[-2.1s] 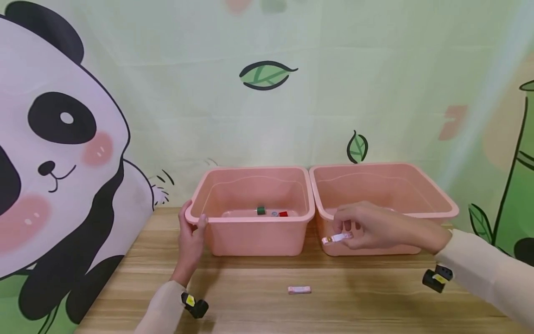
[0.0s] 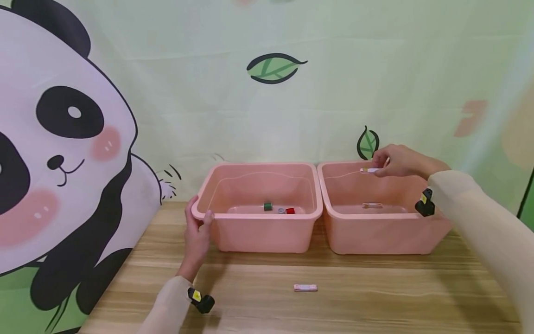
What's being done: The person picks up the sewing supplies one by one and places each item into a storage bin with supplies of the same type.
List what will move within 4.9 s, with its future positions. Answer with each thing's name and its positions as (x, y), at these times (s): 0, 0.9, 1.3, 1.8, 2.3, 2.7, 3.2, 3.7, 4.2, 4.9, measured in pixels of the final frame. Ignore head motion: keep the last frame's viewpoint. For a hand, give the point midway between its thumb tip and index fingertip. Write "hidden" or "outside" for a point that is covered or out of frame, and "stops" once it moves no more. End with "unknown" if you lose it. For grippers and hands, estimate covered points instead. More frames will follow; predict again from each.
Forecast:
small pink and white packet with brown end: (370, 170) (371, 168) (368, 177) (365, 210) stops
right hand: (362, 174) (361, 171) (360, 171) (357, 170) (356, 171) (352, 171) (349, 175) (345, 187) (344, 204) (322, 231)

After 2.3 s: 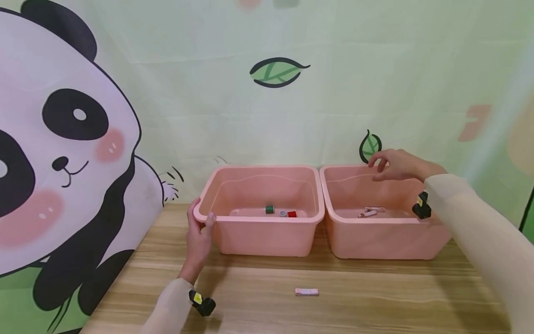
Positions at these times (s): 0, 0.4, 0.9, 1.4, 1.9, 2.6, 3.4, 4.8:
right hand: (358, 174) (354, 175) (351, 179) (348, 191) (346, 208) (324, 235) (301, 271) (303, 286)

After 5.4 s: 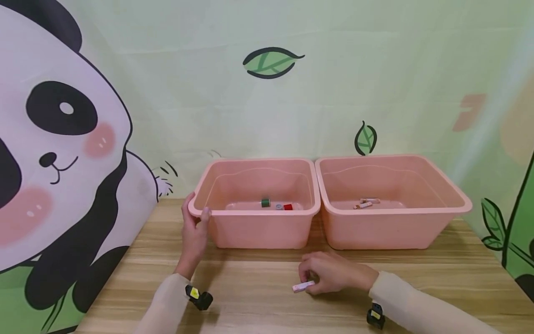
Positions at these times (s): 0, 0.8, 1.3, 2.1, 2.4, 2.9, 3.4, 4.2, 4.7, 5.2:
small pink and white packet: (304, 286) (310, 269) (311, 262) (312, 231) (312, 225) (312, 221) (324, 195) (351, 168) (362, 164) (366, 164)
right hand: (300, 278) (306, 262) (306, 256) (308, 229) (308, 223) (308, 220) (320, 195) (343, 172) (352, 168) (355, 167)

